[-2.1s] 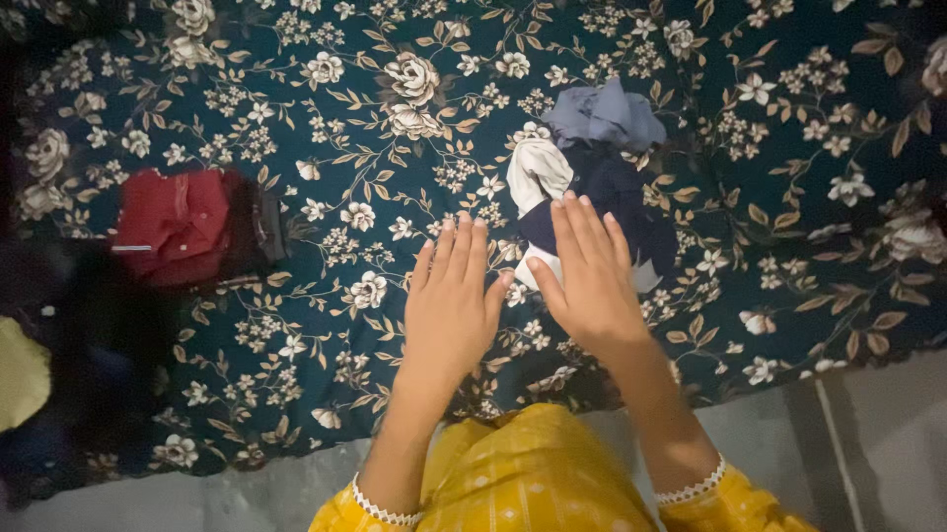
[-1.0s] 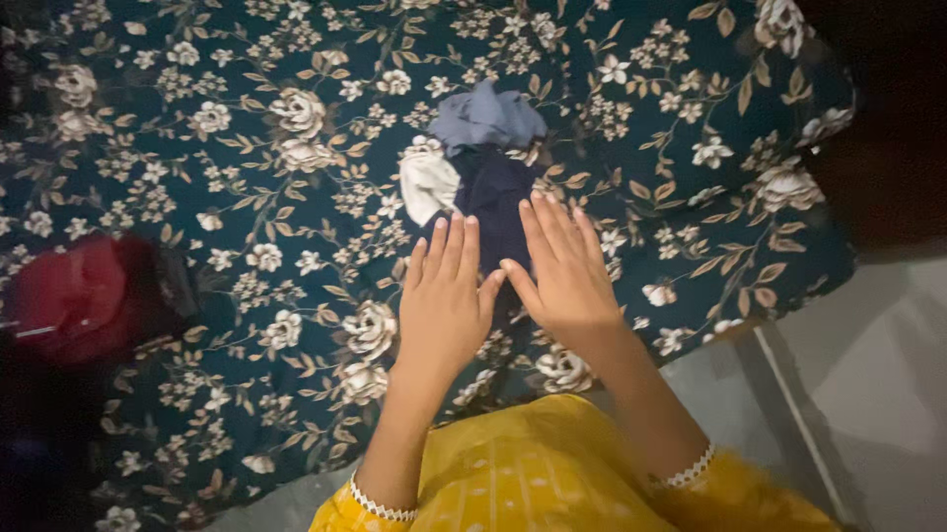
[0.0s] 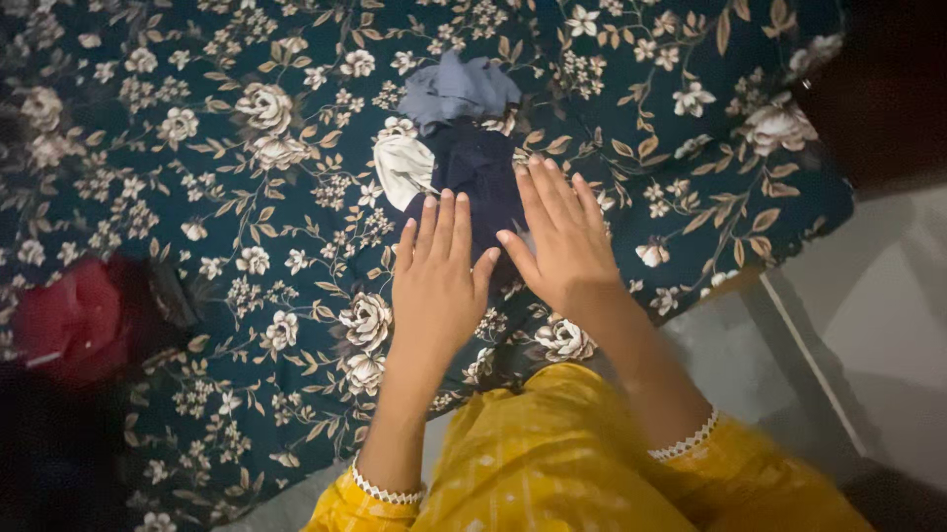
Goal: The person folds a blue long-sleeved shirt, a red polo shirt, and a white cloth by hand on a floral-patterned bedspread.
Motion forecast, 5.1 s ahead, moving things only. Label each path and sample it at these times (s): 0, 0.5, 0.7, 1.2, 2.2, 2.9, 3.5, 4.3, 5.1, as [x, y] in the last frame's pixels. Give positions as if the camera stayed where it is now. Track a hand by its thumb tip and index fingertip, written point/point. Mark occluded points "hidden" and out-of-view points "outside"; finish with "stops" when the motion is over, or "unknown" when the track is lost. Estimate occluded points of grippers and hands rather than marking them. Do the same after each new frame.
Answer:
navy blue long-sleeved shirt: [482, 186] [482, 186] [482, 186] [482, 186] [485, 186] [486, 176] [477, 182] [496, 179] [500, 202]
left hand: [493, 250]/[458, 195] [500, 244]/[468, 192] [515, 212]/[480, 160] [484, 184]/[454, 140] [492, 220]/[458, 207] [508, 232]/[500, 220] [417, 199]/[459, 176] [445, 203]/[381, 200] [439, 222]/[431, 198]
right hand: [505, 234]/[525, 167] [513, 228]/[534, 163] [530, 198]/[548, 133] [556, 142]/[565, 92] [504, 200]/[515, 161] [498, 226]/[491, 216] [510, 198]/[503, 164] [615, 96]/[602, 85] [560, 195]/[548, 168]

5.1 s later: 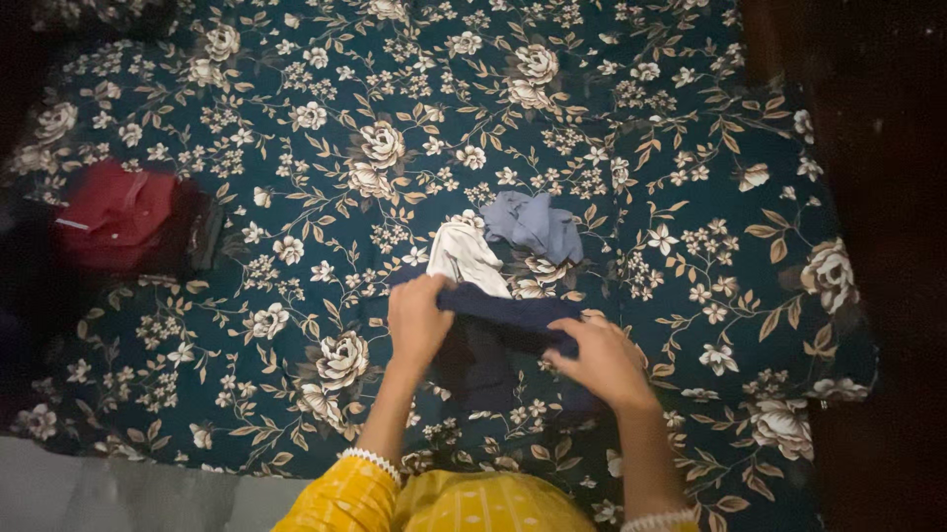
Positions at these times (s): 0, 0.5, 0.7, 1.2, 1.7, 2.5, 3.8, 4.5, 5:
navy blue long-sleeved shirt: [500, 325] [519, 289] [507, 305] [558, 311] [580, 323] [540, 310] [503, 337] [487, 338] [277, 480]
left hand: [444, 308]/[450, 287] [500, 311]/[502, 282] [564, 381]/[581, 343] [454, 304]/[464, 306] [538, 307]/[533, 267] [486, 264]/[491, 247] [427, 286]/[425, 265] [383, 320]/[391, 312] [57, 436]/[91, 426]
right hand: [551, 350]/[555, 322] [536, 322]/[540, 320] [506, 305]/[500, 306] [577, 297]/[561, 292] [608, 312]/[590, 302] [545, 308]/[524, 296] [545, 310]/[552, 278] [559, 358]/[591, 316] [448, 394]/[474, 387]

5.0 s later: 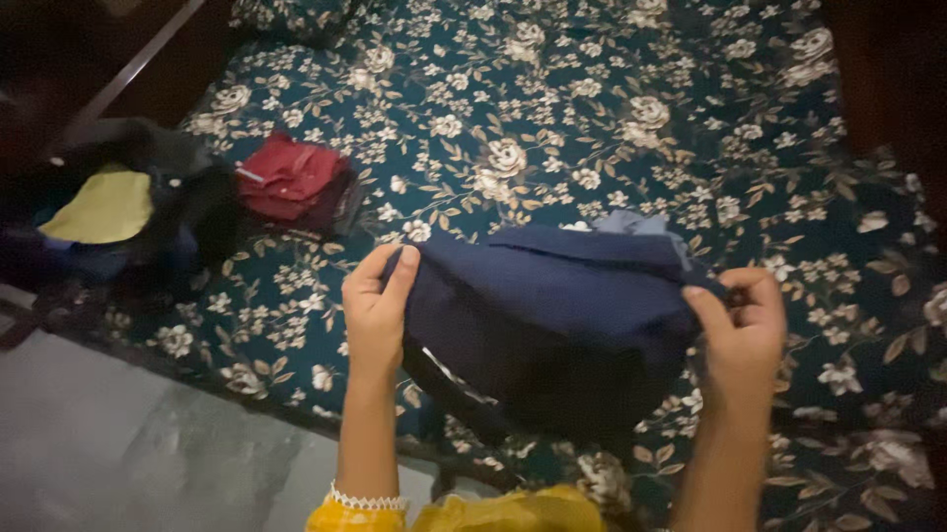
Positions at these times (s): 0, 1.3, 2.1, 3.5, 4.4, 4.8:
navy blue long-sleeved shirt: [547, 328] [386, 238] [281, 188] [433, 242] [455, 251] [453, 249]
left hand: [411, 253]/[419, 258] [228, 174]/[235, 179] [194, 86]/[204, 92] [432, 211]/[436, 167] [429, 261]/[450, 224] [429, 257]/[451, 214]
right hand: [689, 289]/[718, 283] [529, 151]/[530, 163] [431, 137]/[438, 147] [462, 225]/[481, 192] [459, 246]/[483, 223] [462, 245]/[482, 222]

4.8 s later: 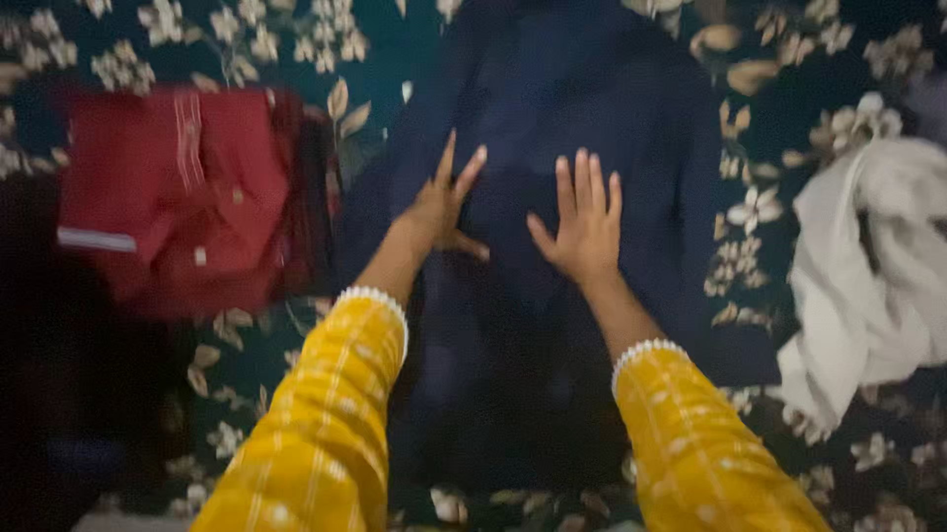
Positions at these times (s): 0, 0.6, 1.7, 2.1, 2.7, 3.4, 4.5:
navy blue long-sleeved shirt: [521, 236] [503, 270] [491, 267] [498, 299] [534, 227] [521, 213] [508, 240]
left hand: [481, 261]/[482, 147] [425, 330]/[385, 288] [389, 423]/[397, 368] [388, 303]/[375, 280] [430, 119]/[369, 68] [372, 27]/[362, 18] [453, 343]/[454, 285]
right hand: [531, 216]/[563, 161] [543, 353]/[575, 316] [634, 403]/[626, 382] [644, 294]/[657, 289] [750, 124]/[755, 123] [725, 60]/[744, 54] [542, 344]/[553, 301]

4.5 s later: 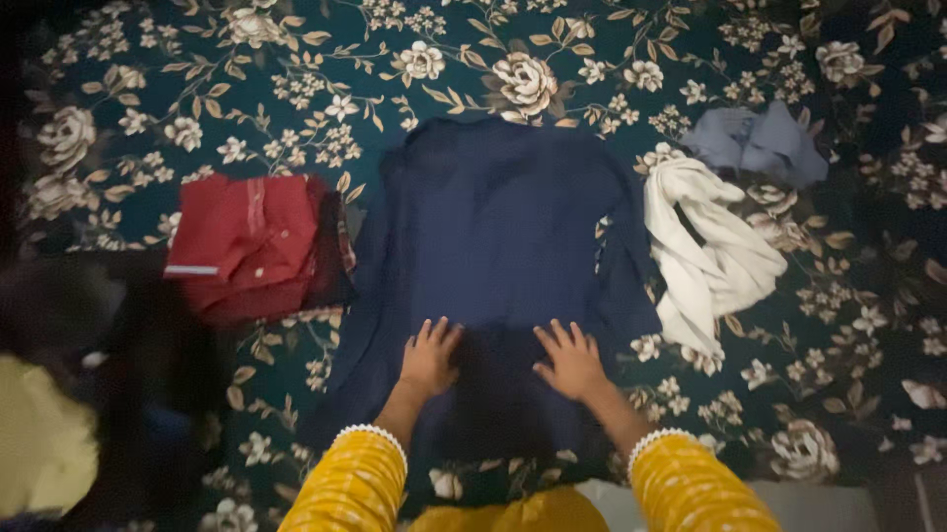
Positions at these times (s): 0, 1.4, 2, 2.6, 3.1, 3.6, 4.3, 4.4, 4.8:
navy blue long-sleeved shirt: [496, 281] [504, 318] [500, 296] [504, 285] [504, 262] [499, 262] [489, 294] [488, 305] [492, 324]
left hand: [461, 371]/[457, 321] [414, 454]/[412, 429] [480, 339]/[456, 294] [485, 270]/[481, 233] [483, 229]/[458, 170] [493, 258]/[474, 219] [468, 363]/[456, 309] [486, 393]/[485, 337] [448, 504]/[469, 440]
right hand: [536, 364]/[539, 327] [618, 436]/[622, 416] [512, 333]/[518, 293] [484, 264]/[485, 230] [495, 210]/[503, 168] [498, 236]/[510, 205] [514, 346]/[531, 312] [496, 368]/[507, 333] [525, 443]/[539, 406]

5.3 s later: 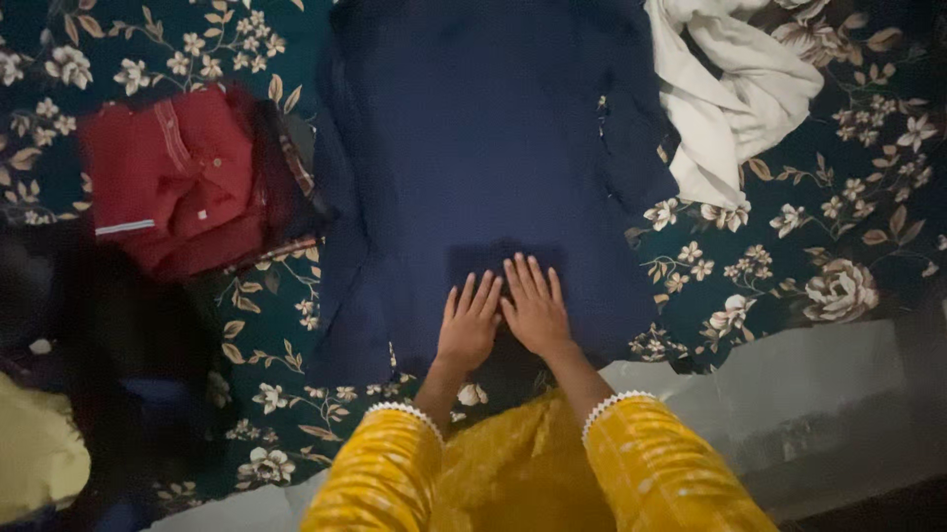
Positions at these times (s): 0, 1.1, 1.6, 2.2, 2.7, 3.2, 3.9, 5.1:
navy blue long-sleeved shirt: [496, 177] [490, 171] [486, 194] [478, 130] [470, 130] [493, 133] [524, 129] [491, 127]
left hand: [499, 315]/[497, 278] [481, 303]/[454, 264] [501, 256]/[475, 200] [460, 168]/[431, 74] [464, 165]/[434, 81] [496, 108]/[473, 56] outside outside
right hand: [503, 300]/[510, 262] [540, 281]/[566, 239] [498, 236]/[506, 196] [478, 108]/[492, 55] [482, 100]/[515, 49] [529, 153]/[564, 123] [570, 187]/[617, 170] [514, 244]/[517, 175]

